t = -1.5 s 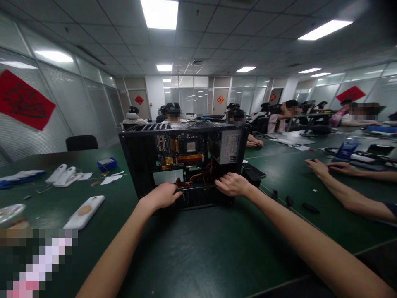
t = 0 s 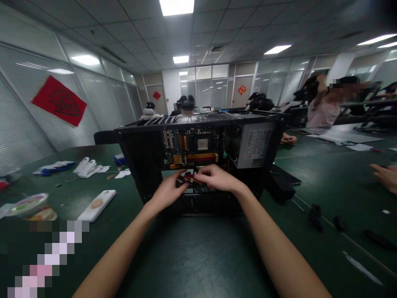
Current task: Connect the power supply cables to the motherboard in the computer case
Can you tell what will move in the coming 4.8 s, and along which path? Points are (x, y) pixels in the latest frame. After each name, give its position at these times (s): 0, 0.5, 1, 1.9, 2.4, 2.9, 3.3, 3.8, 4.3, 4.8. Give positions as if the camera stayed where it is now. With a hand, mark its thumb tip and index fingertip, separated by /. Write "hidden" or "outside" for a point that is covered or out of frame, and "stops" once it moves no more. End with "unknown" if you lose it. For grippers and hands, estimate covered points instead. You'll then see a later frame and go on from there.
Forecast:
multicolored power cable bundle: (189, 177) (197, 184) (197, 183) (190, 174) (199, 172) (202, 180) stops
left hand: (189, 183)/(188, 172) (194, 177)/(196, 164) (195, 175)/(198, 166) (190, 173)/(193, 164) (192, 174)/(196, 164) (196, 175)/(198, 167) (197, 176)/(202, 172) (196, 175)/(203, 168) stops
right hand: (193, 176)/(199, 183) (194, 181)/(201, 190) (191, 173)/(194, 181) (186, 183)/(189, 184) (192, 182)/(194, 183) (196, 167)/(202, 172) (196, 169)/(201, 174) (199, 165)/(202, 174) (201, 163)/(200, 169) (206, 172)/(201, 169)

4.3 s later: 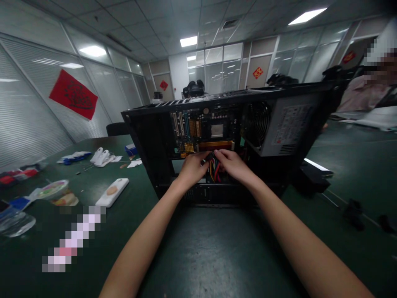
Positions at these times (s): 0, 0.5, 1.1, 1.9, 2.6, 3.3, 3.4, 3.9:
left hand: (208, 162)/(216, 152) (209, 162)/(213, 155) (208, 161)/(210, 160) (208, 159)/(210, 158) (209, 158)/(208, 157) (215, 170)/(209, 174) stops
right hand: (215, 150)/(213, 157) (220, 160)/(214, 157) (224, 159)/(222, 159) (223, 161)/(223, 160) (221, 163)/(220, 162) (225, 160)/(218, 159) (225, 161)/(217, 160) (224, 157)/(221, 158)

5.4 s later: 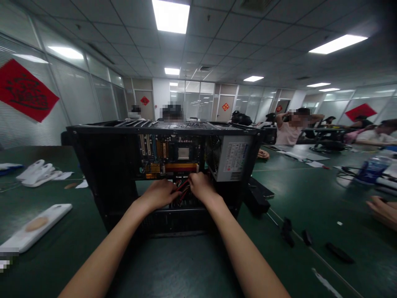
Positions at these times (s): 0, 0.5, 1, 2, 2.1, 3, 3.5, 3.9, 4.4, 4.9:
left hand: (180, 192)/(176, 194) (180, 192)/(176, 194) (182, 188)/(177, 190) (178, 187)/(181, 182) unknown
right hand: (191, 180)/(190, 182) (191, 181)/(190, 183) (191, 180)/(191, 182) (190, 180)/(192, 182) (190, 180)/(192, 182) (190, 179)/(191, 182) (190, 180)/(191, 182) (189, 179)/(190, 183) (184, 188)/(183, 193) (189, 189)/(193, 194)

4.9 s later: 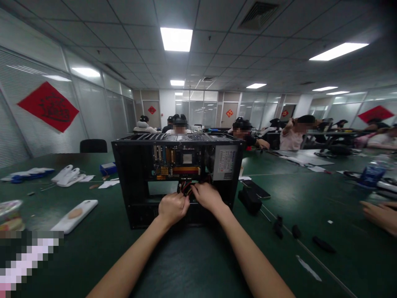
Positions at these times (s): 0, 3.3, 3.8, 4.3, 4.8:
black computer case: (181, 180) (148, 210) (151, 212) (181, 205) (182, 203)
multicolored power cable bundle: (186, 189) hidden hidden (161, 194) (161, 194)
right hand: (193, 188)/(196, 193) (71, 269)/(89, 256) (84, 266)/(104, 259) (132, 250)/(141, 240) (148, 231)/(150, 218)

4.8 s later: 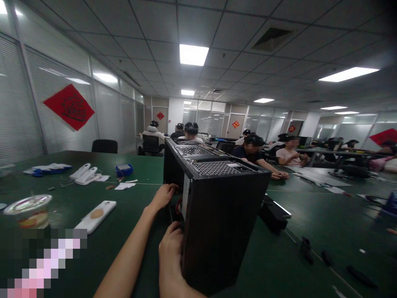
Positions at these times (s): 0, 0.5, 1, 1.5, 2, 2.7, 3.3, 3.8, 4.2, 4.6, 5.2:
black computer case: (210, 211) (218, 193) (217, 184) (212, 185) (206, 189) stops
multicolored power cable bundle: (179, 205) (179, 205) (179, 205) (179, 205) (179, 205) (197, 201) (206, 196) (211, 195) (205, 188) (208, 188) (210, 190)
left hand: (176, 189)/(179, 190) (185, 189)/(179, 199) (199, 204)/(193, 198) (201, 214)/(192, 210) (200, 213)/(188, 213) (191, 213)/(185, 213) (200, 192)/(199, 195) (207, 194)/(205, 180) (204, 194)/(207, 178) (210, 195)/(211, 180) (210, 197)/(214, 184)
right hand: (174, 237)/(173, 223) (197, 235)/(199, 222) (224, 210)/(231, 210) (220, 210)/(229, 210) (221, 216)/(230, 217) (195, 207)/(197, 197) (203, 186)/(198, 181) (207, 183)/(201, 177) (208, 190)/(200, 178) (212, 191)/(203, 173) (213, 195)/(205, 172)

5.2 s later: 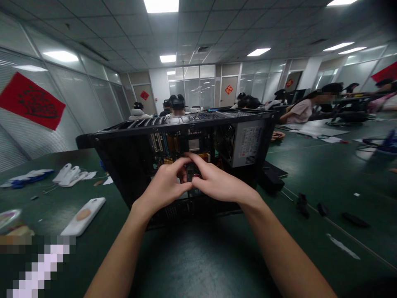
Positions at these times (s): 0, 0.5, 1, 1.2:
left hand: (191, 181)/(195, 165) (192, 181)/(194, 165) (183, 166)/(185, 161) (181, 165)/(182, 160)
right hand: (194, 178)/(182, 153) (195, 177)/(180, 152) (185, 161)/(182, 147) (196, 162)/(183, 151)

